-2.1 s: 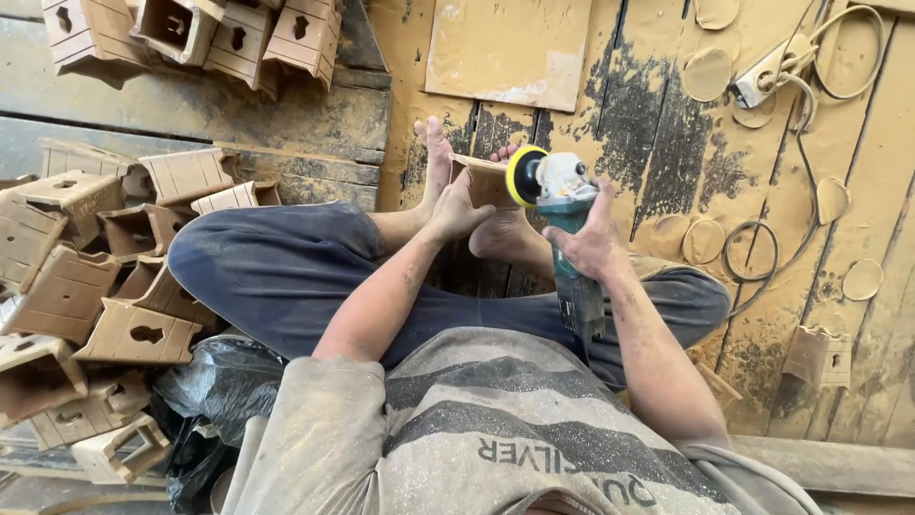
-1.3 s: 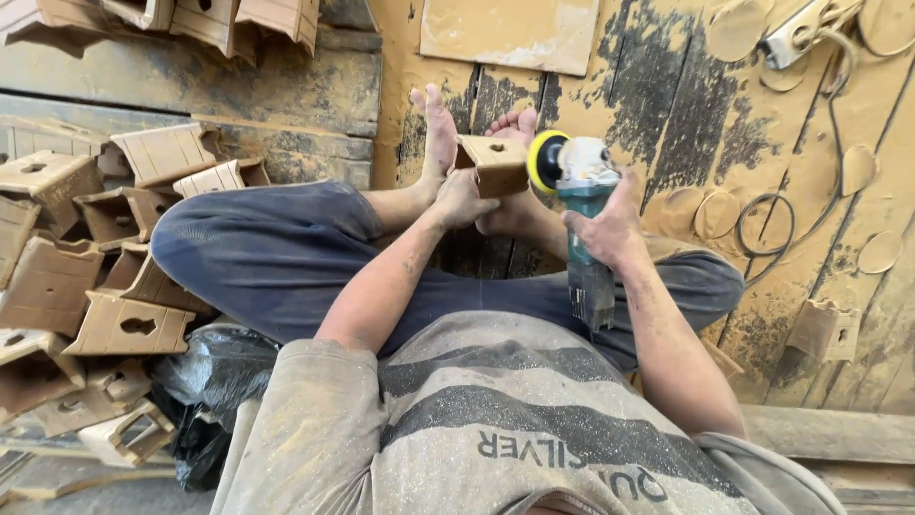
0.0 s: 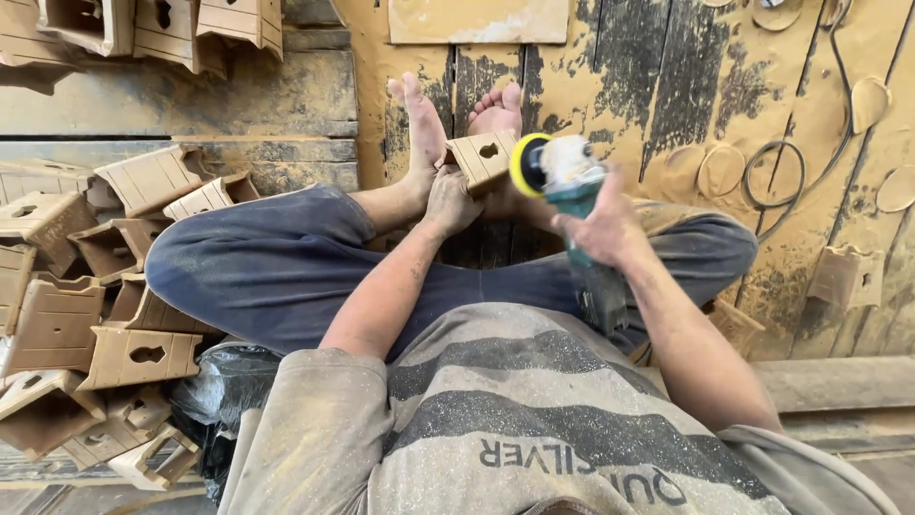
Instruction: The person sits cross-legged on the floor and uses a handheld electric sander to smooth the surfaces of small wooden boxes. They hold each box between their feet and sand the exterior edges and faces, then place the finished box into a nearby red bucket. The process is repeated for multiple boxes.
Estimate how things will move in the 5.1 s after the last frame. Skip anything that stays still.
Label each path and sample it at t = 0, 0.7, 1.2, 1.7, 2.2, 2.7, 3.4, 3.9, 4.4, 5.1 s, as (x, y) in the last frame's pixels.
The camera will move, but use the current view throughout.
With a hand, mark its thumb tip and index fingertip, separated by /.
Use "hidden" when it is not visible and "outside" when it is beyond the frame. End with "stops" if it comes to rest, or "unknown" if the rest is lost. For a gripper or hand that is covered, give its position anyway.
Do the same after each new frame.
teal electric sander with yellow pad: (579, 207) (545, 220) (583, 212) (610, 215) (596, 201) (578, 179) (581, 178) (582, 175) (589, 179) (591, 179)
small wooden box with keyhole cutout: (483, 157) (484, 160) (490, 164) (489, 158) (485, 131) (478, 141) stops
left hand: (486, 195)/(474, 194) (488, 196)/(476, 198) (491, 193)/(482, 196) (514, 202)/(487, 172) (492, 161)/(470, 128) (486, 176)/(480, 147) (491, 176)/(482, 151) (482, 179)/(479, 151) (491, 180)/(487, 143) (486, 183)/(491, 147)
right hand: (556, 219)/(595, 166) (531, 239)/(559, 179) (554, 231)/(594, 173) (583, 222)/(632, 174) (565, 198)/(624, 142) (546, 183)/(593, 123) (552, 177)/(600, 115) (555, 180)/(608, 114) (559, 193)/(611, 127) (563, 192)/(611, 127)

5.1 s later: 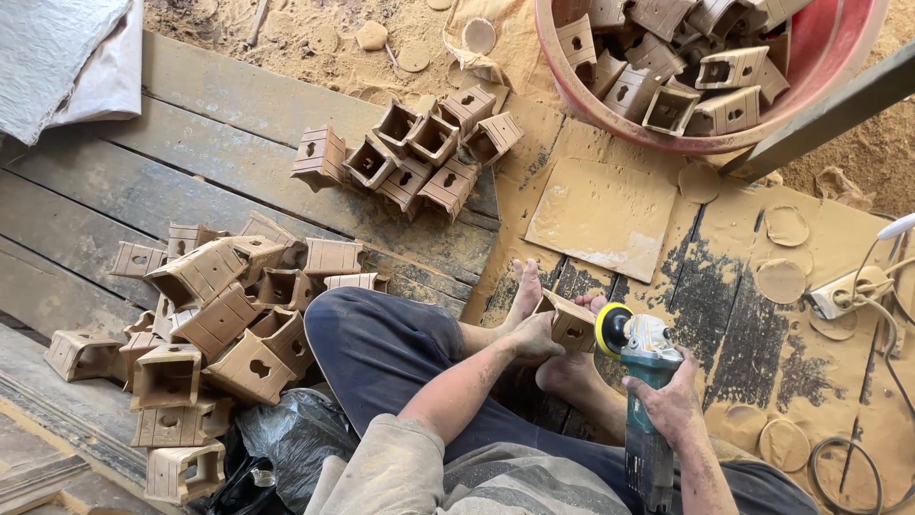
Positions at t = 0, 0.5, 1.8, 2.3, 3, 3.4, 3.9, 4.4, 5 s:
teal electric sander with yellow pad: (649, 379) (632, 374) (605, 367) (604, 379) (596, 388) (640, 395) (648, 396) (655, 420) (592, 361)
small wooden box with keyhole cutout: (568, 322) (559, 321) (544, 312) (549, 321) (556, 331) (558, 339) (561, 338) (561, 335) (532, 317)
left hand: (560, 351)/(570, 327) (566, 353)/(561, 333) (560, 357)/(558, 350) (554, 359)/(549, 356) (552, 377)/(545, 366) (552, 364)/(545, 362) (554, 368)/(553, 358) (555, 364)/(542, 321) (550, 361)/(554, 340)
right hand: (624, 379)/(673, 346) (604, 367)/(659, 337) (584, 372)/(621, 334) (583, 388)/(619, 346) (578, 398)/(613, 358) (620, 399)/(660, 366) (637, 385)/(679, 362) (628, 407)/(685, 385) (574, 367)/(610, 325)

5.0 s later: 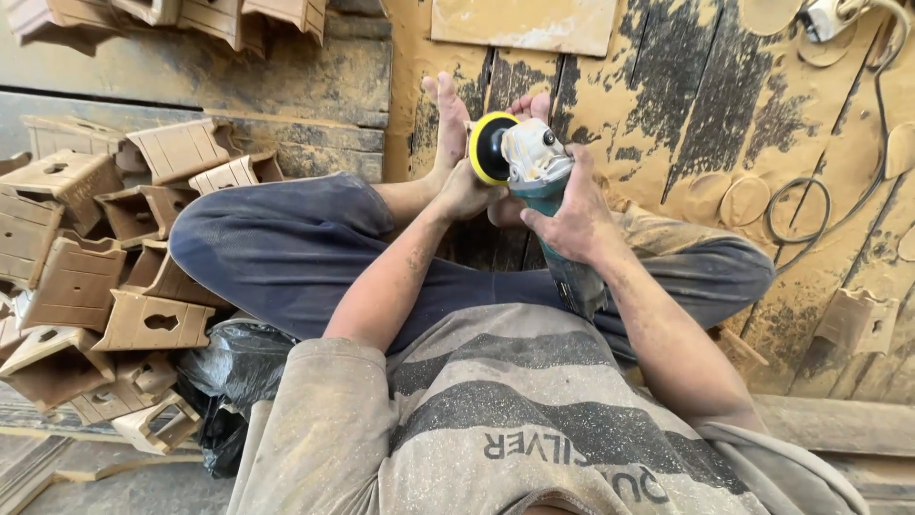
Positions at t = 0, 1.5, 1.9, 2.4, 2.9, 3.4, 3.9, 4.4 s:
teal electric sander with yellow pad: (549, 197) (556, 226) (588, 225) (608, 221) (582, 235) (659, 253) (653, 255) (653, 245)
small wooden box with keyhole cutout: (473, 145) (505, 151) (503, 158) (508, 161) (505, 167) (511, 170) (399, 131) (254, 43)
left hand: (504, 192)/(504, 165) (505, 181)/(494, 191) (505, 197)/(491, 191) (502, 198)/(491, 195) (504, 198)/(494, 200) (504, 205)/(494, 167) (402, 170)/(377, 116) (278, 85)/(243, 39)
right hand: (528, 211)/(565, 144) (527, 241)/(567, 181) (557, 234)/(603, 183) (589, 220)/(640, 176) (568, 242)/(601, 191) (624, 242)/(698, 213) (630, 255)/(689, 209) (629, 251)/(691, 202)

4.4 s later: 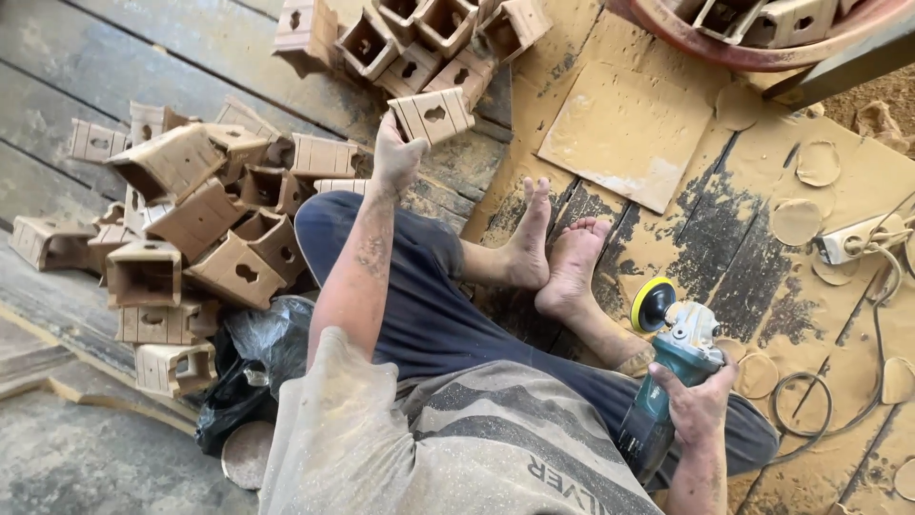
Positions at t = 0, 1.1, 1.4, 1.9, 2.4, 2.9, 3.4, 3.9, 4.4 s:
teal electric sander with yellow pad: (675, 372) (709, 413) outside outside outside outside (691, 303) (630, 288) (611, 275)
small wooden box with keyhole cutout: (432, 116) hidden hidden hidden hidden hidden (159, 338) stops
small wooden box with keyhole cutout: outside outside outside (715, 504) outside (719, 277) (596, 240) (563, 225) (553, 217)
left hand: (426, 147)/(417, 112) (605, 215)/(638, 235) (700, 447)/(712, 445) (691, 494)/outside outside/(726, 513) (706, 250)/(687, 241) (584, 250)/(570, 234) (570, 265)/(565, 230) (564, 260)/(563, 242)
right hand: (654, 368)/(713, 347) (683, 388)/(751, 391) outside outside outside outside (668, 290)/(738, 269) (605, 278)/(661, 249) (590, 270)/(640, 242)

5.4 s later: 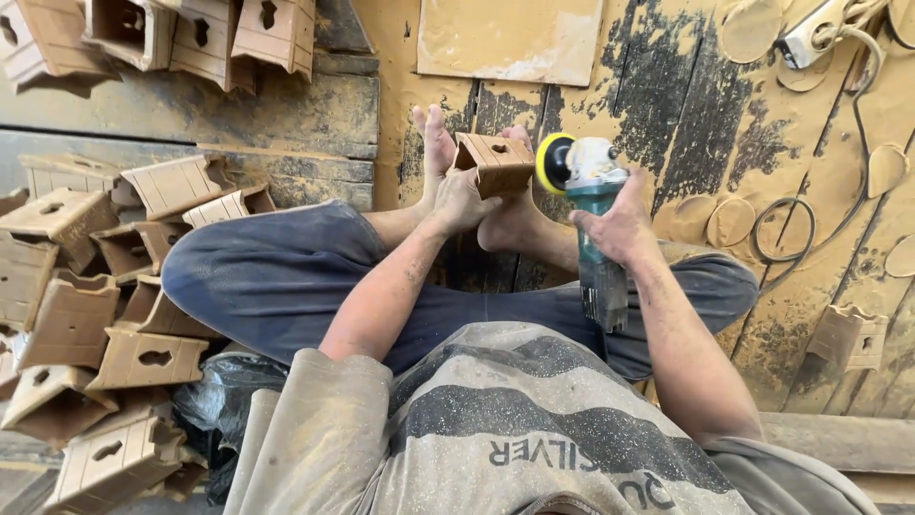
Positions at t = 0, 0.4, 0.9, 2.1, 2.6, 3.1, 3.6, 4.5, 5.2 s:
teal electric sander with yellow pad: (595, 212) (554, 228) (549, 238) (611, 247) (562, 221) (588, 213) (548, 235) (592, 233) (554, 255)
small wooden box with keyhole cutout: (495, 163) (479, 161) (485, 168) (493, 206) (473, 187) (491, 176) (489, 175) (497, 185) (495, 185)
left hand: (499, 194)/(499, 179) (497, 201)/(489, 192) (496, 203)/(488, 193) (505, 194)/(490, 180) (512, 205)/(499, 176) (504, 207)/(492, 194) (520, 197)/(516, 150) (500, 220)/(489, 212) (500, 218)/(488, 219)
right hand: (574, 215)/(620, 169) (532, 236)/(569, 174) (527, 252)/(562, 187) (578, 241)/(637, 204) (527, 232)/(576, 166) (562, 216)/(613, 167) (526, 255)/(562, 186) (570, 243)/(613, 184) (530, 273)/(565, 213)

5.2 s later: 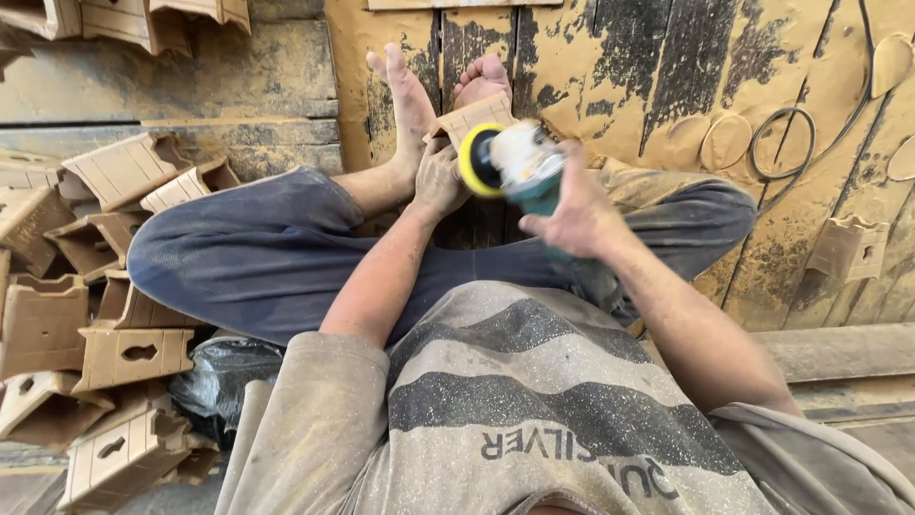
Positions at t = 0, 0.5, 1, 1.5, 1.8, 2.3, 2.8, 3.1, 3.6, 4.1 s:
teal electric sander with yellow pad: (542, 197) (606, 186) (573, 176) (537, 168) (589, 168) (583, 173) (549, 196) (580, 186) (600, 184) (587, 193)
small wooden box with keyhole cutout: (470, 126) (476, 128) (463, 122) (449, 127) (478, 128) (478, 126) (469, 134) (481, 134) stops
left hand: (483, 166)/(470, 169) (492, 182)/(465, 148) (478, 152)/(456, 111) (485, 161)/(475, 139) (484, 165)/(477, 149) (487, 165)/(478, 157) (480, 178)/(471, 173) (487, 176)/(475, 170) (491, 172)/(476, 172) (485, 169)/(475, 166)
right hand: (518, 219)/(550, 150) (581, 187)/(631, 135) (543, 184)/(597, 112) (519, 186)/(548, 110) (570, 179)/(616, 121) (559, 186)/(607, 124) (528, 218)/(565, 147) (557, 202)/(599, 143) (580, 195)/(622, 137) (567, 206)/(609, 144)

